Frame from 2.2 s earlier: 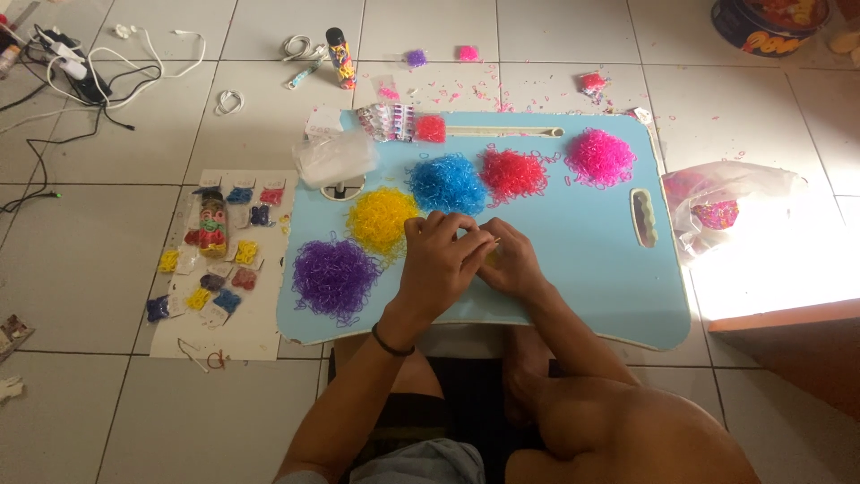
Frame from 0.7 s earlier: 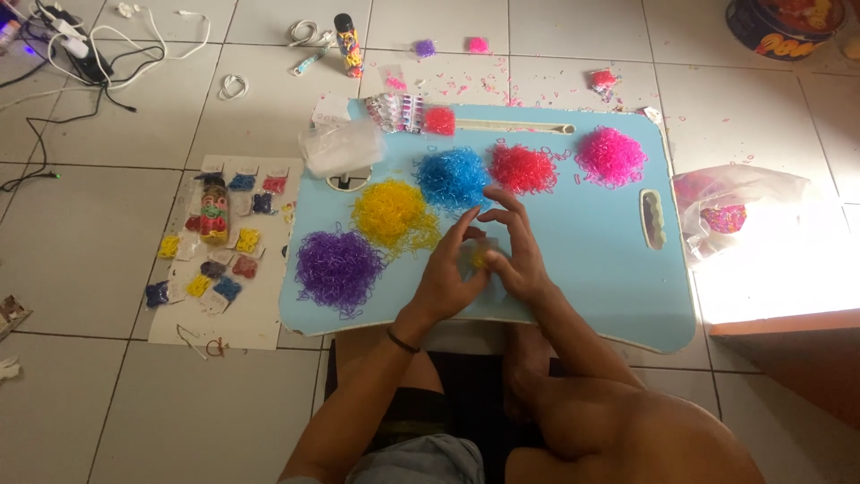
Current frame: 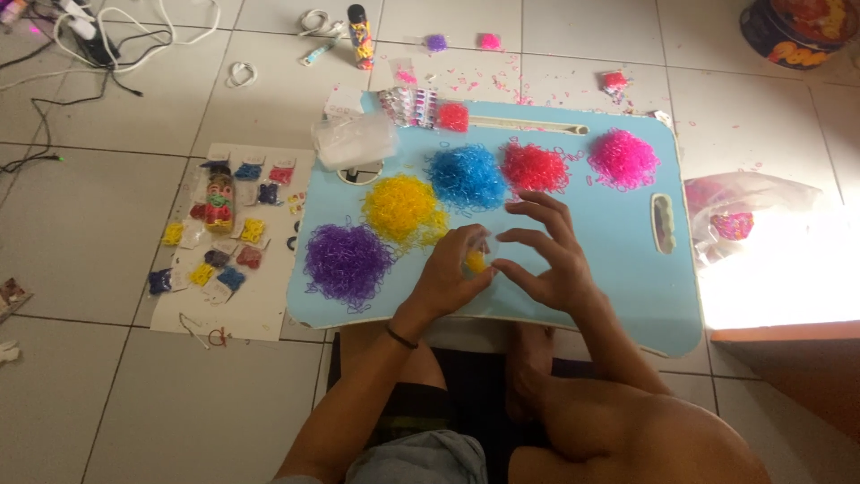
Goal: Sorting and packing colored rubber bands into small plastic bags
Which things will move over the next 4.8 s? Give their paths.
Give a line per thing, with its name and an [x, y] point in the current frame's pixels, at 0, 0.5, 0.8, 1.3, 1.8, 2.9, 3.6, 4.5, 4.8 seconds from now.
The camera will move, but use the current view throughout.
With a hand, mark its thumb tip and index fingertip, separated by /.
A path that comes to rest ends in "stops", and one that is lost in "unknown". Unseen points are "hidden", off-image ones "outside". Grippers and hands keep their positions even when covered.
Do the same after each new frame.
small clear plastic bag of yellow rubber bands: [477, 255] [471, 263] [465, 274] [461, 278] [431, 264] [434, 267] [441, 272] stops
left hand: [495, 271]/[485, 234] [492, 275]/[485, 244] [493, 278]/[486, 257] [496, 287]/[486, 256] [461, 264]/[444, 240] [463, 262]/[450, 245] [465, 269]/[458, 247] stops
right hand: [492, 263]/[499, 238] [500, 264]/[492, 258] [489, 292]/[478, 283] [478, 290]/[465, 289] [461, 229]/[456, 211] [468, 213]/[464, 204] [469, 241]/[455, 238] [469, 255]/[453, 248] [467, 257]/[462, 251]

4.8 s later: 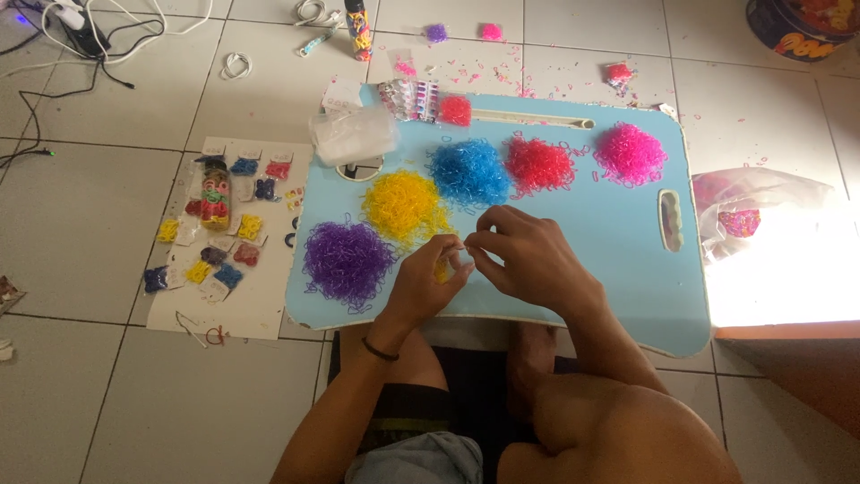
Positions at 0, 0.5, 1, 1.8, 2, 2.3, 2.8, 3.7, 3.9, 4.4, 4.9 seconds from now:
right hand: [474, 253]/[469, 247] [453, 272]/[457, 263] [475, 204]/[477, 197] [458, 248]/[450, 228] [457, 241]/[452, 235] [460, 229]/[453, 221] [466, 224]/[458, 218] [487, 250]/[470, 242] [487, 250]/[473, 243] [479, 259]/[463, 248] [475, 264]/[459, 257]

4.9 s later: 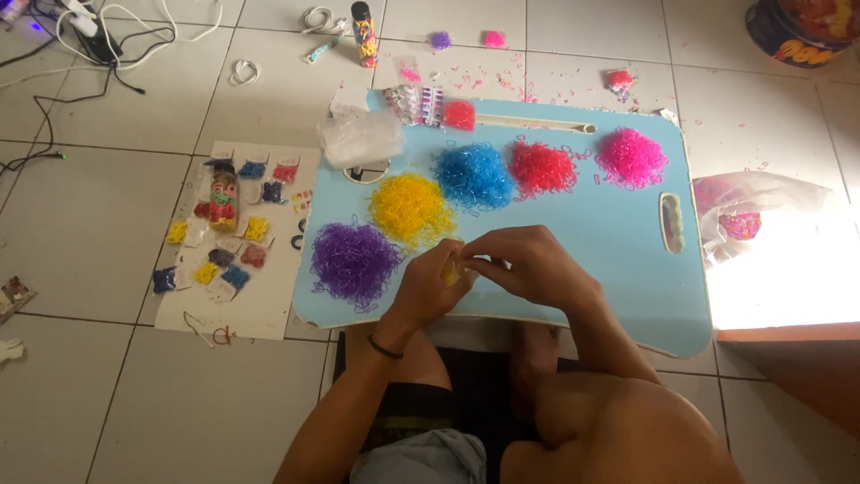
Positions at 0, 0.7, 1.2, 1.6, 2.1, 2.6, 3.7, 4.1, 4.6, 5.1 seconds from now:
small clear plastic bag of yellow rubber bands: [451, 269] [469, 297] [459, 281] [451, 268] stops
left hand: [474, 270]/[466, 255] [488, 297]/[488, 287] [481, 285]/[471, 274] [474, 269]/[465, 257] [477, 270]/[471, 255] [477, 269]/[469, 256] [480, 277]/[476, 252] [477, 274]/[472, 243] stops
right hand: [476, 263]/[460, 256] [454, 241]/[460, 229] [458, 229]/[458, 227] [481, 215]/[473, 204] [483, 256]/[465, 248] [481, 259]/[464, 254] [469, 285]/[449, 262] [472, 284]/[452, 264] [468, 269]/[455, 256] [477, 263]/[465, 258]

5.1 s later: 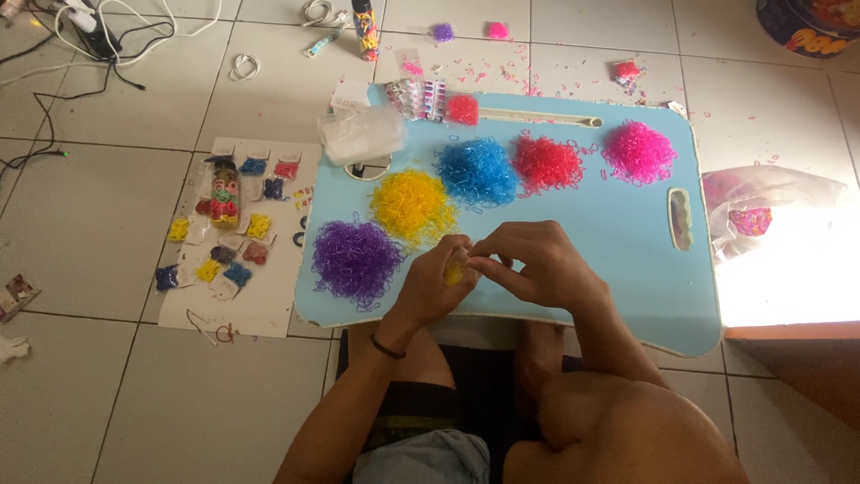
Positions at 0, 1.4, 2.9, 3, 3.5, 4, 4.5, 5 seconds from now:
small clear plastic bag of yellow rubber bands: [456, 269] [463, 287] [458, 275] stops
left hand: [476, 272]/[470, 244] [487, 292]/[484, 269] [482, 280]/[474, 259] [479, 276]/[470, 254] [481, 275]/[473, 256] [486, 277]/[476, 263] stops
right hand: [482, 263]/[470, 257] [481, 248]/[478, 234] [464, 219]/[465, 211] [481, 209]/[484, 200] [482, 258]/[468, 252] [490, 211]/[488, 204] [441, 239]/[446, 235] [456, 230]/[451, 229]

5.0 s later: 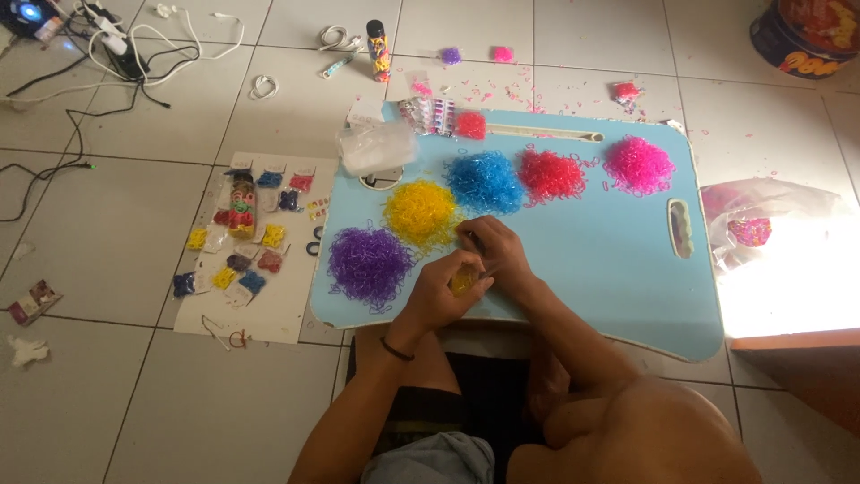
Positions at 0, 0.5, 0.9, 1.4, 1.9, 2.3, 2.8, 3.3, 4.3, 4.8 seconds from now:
small clear plastic bag of yellow rubber bands: [465, 277] [464, 276] [462, 274] [467, 272] [465, 274] [466, 274] [475, 294] [476, 288] [461, 271] [463, 272]
left hand: [490, 281]/[483, 269] [491, 279]/[483, 267] [488, 277]/[479, 265] [490, 271]/[482, 259] [488, 274]/[482, 258] [490, 276]/[483, 259] [495, 299]/[496, 282] [496, 296]/[490, 277] [489, 273]/[478, 253] [489, 274]/[480, 253]
right hand: [463, 232]/[458, 232] [464, 233]/[461, 229] [470, 227]/[467, 223] [498, 241]/[491, 234] [491, 261]/[484, 255] [496, 253]/[486, 242] [453, 240]/[461, 225] [458, 231]/[458, 228] [488, 241]/[488, 234] [490, 261]/[484, 253]

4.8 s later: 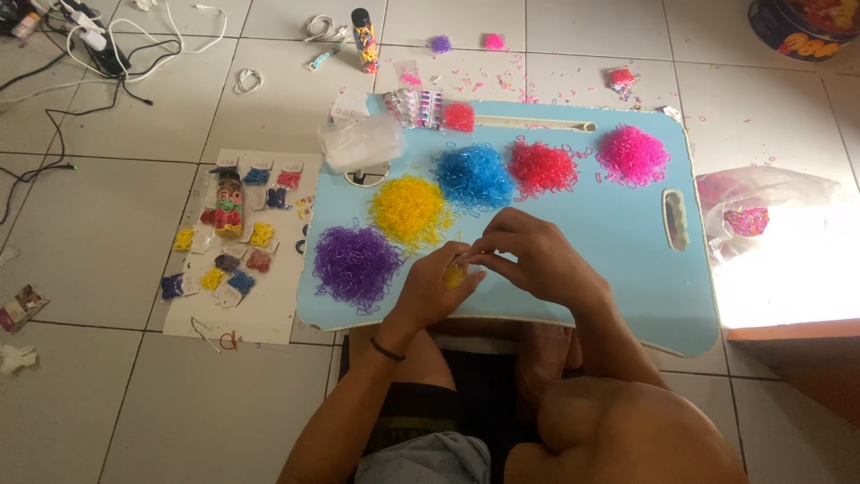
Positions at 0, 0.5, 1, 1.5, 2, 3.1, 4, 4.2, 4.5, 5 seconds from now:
left hand: [481, 273]/[472, 252] [482, 274]/[473, 253] [481, 275]/[471, 255] [479, 278]/[471, 258] [486, 288]/[473, 260] [457, 268]/[457, 258] [473, 275]/[469, 256] stops
right hand: [481, 260]/[475, 252] [492, 258]/[471, 251] [489, 263]/[471, 252] [475, 278]/[460, 267] [461, 301]/[451, 289] [488, 272]/[475, 261] [465, 278]/[465, 263] [465, 279]/[468, 267] [464, 285]/[469, 274] [464, 282]/[462, 259]

